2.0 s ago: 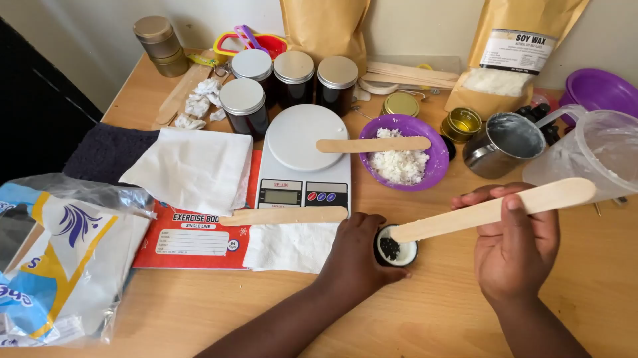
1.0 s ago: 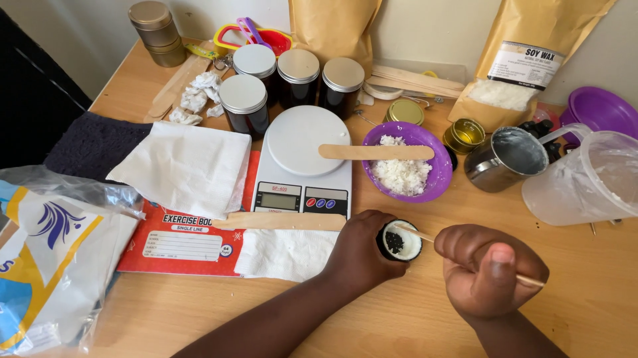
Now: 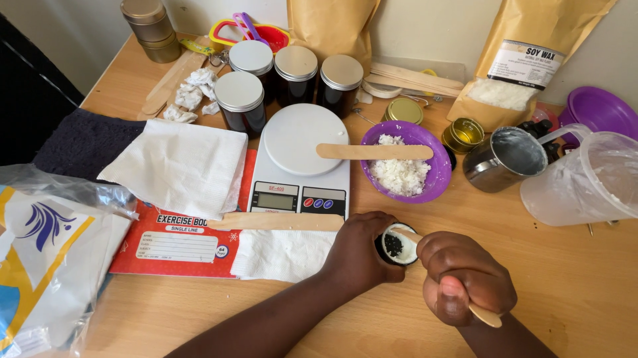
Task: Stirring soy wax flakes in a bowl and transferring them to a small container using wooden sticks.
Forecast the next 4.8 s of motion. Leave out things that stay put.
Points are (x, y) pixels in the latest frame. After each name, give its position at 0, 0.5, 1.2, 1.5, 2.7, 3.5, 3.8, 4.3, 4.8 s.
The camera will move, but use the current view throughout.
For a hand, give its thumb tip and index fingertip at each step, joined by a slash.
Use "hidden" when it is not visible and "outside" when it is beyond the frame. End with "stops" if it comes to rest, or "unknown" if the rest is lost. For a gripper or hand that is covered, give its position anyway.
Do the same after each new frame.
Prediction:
wooden craft stick: (447, 275) (446, 273) (441, 263) (456, 238) (454, 284) (410, 296) (415, 283) (464, 227) (476, 263)
left hand: (402, 274)/(399, 239) (402, 275)/(399, 240) (401, 276)/(397, 230) (403, 274)/(401, 237) (407, 268)/(396, 226) (395, 260)/(398, 220) (402, 269)/(396, 224) (409, 273)/(399, 228) (407, 269)/(390, 226)
right hand: (449, 281)/(470, 293) (444, 271)/(465, 286) (435, 254)/(452, 273) (466, 218)/(468, 251) (461, 298)/(477, 315) (384, 329)/(409, 326) (394, 290)/(420, 298) (489, 200)/(485, 237) (494, 258)/(500, 283)

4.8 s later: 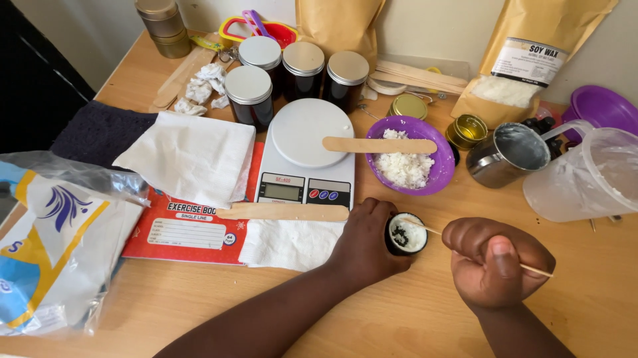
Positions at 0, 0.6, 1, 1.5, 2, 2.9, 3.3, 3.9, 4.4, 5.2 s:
wooden craft stick: (477, 247) (454, 241) (455, 236) (455, 249) (459, 254) (484, 261) (473, 277) (425, 292) (456, 257) (442, 286)
left hand: (411, 260)/(395, 218) (407, 255)/(396, 218) (406, 256)/(395, 218) (406, 254)/(394, 218) (410, 254)/(395, 218) (421, 258)/(410, 217) (420, 261)/(409, 222) (408, 261)/(404, 214) (414, 264)/(406, 221) (413, 266)/(406, 220)
right hand: (495, 241)/(501, 266) (459, 233)/(460, 257) (464, 220)/(472, 250) (466, 240)/(477, 263) (472, 246)/(479, 271) (507, 255)/(510, 279) (485, 294)/(493, 304) (403, 315)/(428, 321) (462, 261)/(462, 271) (431, 305)/(458, 318)

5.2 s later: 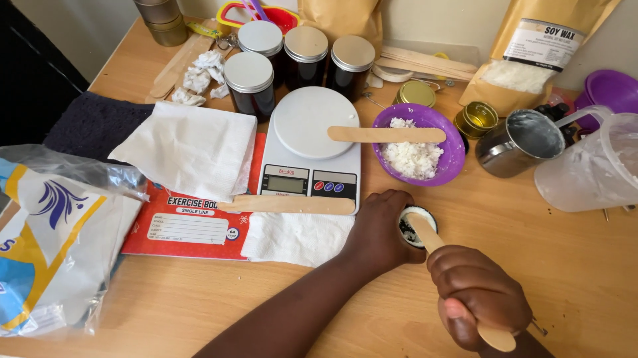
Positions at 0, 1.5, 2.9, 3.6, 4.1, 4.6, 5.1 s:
wooden craft stick: (459, 281) (482, 216) (432, 271) (485, 207) (479, 234) (478, 270) (432, 282)
left hand: (422, 258)/(413, 211) (421, 256)/(418, 214) (414, 232)/(419, 226) (426, 250)/(426, 216) (428, 252)/(414, 202) (423, 248)/(418, 209) (413, 235)/(417, 207)
right hand: (447, 301)/(475, 314) (494, 195)/(492, 228) (406, 283)/(428, 290) (492, 179)/(493, 211) (496, 228)/(488, 254) (477, 292)/(488, 300) (408, 305)/(431, 307)

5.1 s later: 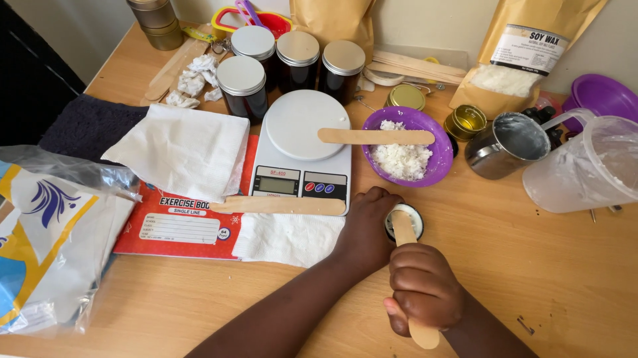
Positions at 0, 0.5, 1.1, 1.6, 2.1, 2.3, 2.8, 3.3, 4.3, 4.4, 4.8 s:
wooden craft stick: (413, 278) (421, 259) (462, 219) (470, 223) (469, 251) (456, 259) (417, 272) (461, 257) (407, 264) (422, 255) (457, 216)
left hand: (400, 235)/(404, 207) (401, 238)/(404, 202) (408, 251)/(405, 205) (405, 251)/(401, 196) (412, 242)/(397, 202) (412, 243)/(397, 205) (402, 241)/(403, 205) (413, 248)/(403, 204) (391, 222)/(402, 200) (405, 241)/(403, 200) (408, 240)/(405, 205)
right hand: (389, 301)/(412, 303) (398, 260)/(412, 280) (476, 202)/(481, 229) (497, 205)/(487, 239) (479, 254)/(499, 267) (456, 268)/(472, 283) (396, 289)/(424, 294) (465, 267)/(480, 279) (379, 268)/(404, 282) (404, 250)/(408, 263) (458, 203)/(461, 231)

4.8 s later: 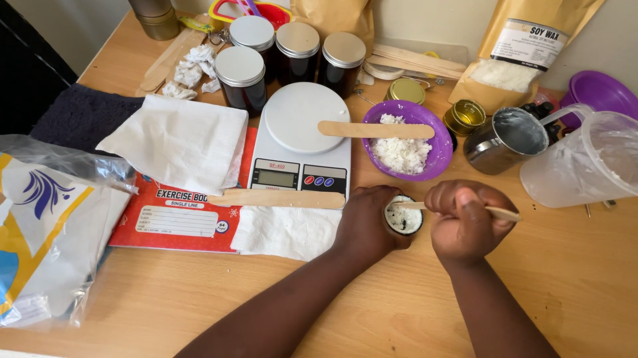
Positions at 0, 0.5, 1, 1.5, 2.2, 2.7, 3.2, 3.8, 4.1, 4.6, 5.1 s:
wooden craft stick: (458, 210) (471, 196) (470, 204) (481, 233) (445, 256) (410, 265) (406, 261) (406, 253) (412, 247) (413, 239) (433, 217)
left hand: (407, 235)/(404, 200) (409, 239)/(407, 202) (413, 239)/(402, 198) (413, 238)/(398, 193) (410, 237)/(404, 202) (397, 225)/(399, 214) (394, 219)/(402, 189) (390, 213)/(402, 188) (399, 221)/(403, 193) (409, 226)/(401, 197) (410, 236)/(401, 198)
right hand: (458, 196)/(462, 224) (494, 180)/(493, 203) (496, 197)/(501, 208) (496, 230)/(501, 251) (441, 269)/(462, 282) (383, 280)/(410, 286) (378, 274)/(399, 278) (379, 256)/(399, 266) (391, 245)/(411, 260) (399, 230)/(406, 252) (423, 195)/(428, 226)

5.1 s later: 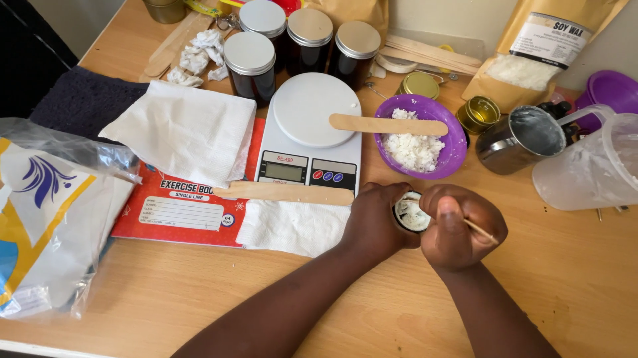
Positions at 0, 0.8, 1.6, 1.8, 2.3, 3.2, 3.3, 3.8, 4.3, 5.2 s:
wooden craft stick: (452, 219) (491, 196) (508, 234) (499, 239) (439, 268) (489, 203) (495, 202) (494, 206) (489, 250) (471, 224)
right hand: (443, 196)/(445, 228) (523, 165)/(508, 201) (540, 229)/(527, 253) (519, 236)/(530, 252) (417, 288)/(444, 293) (499, 188)/(502, 213) (510, 185)/(515, 208) (524, 197)/(519, 217) (490, 260)/(506, 273) (471, 218)/(475, 236)

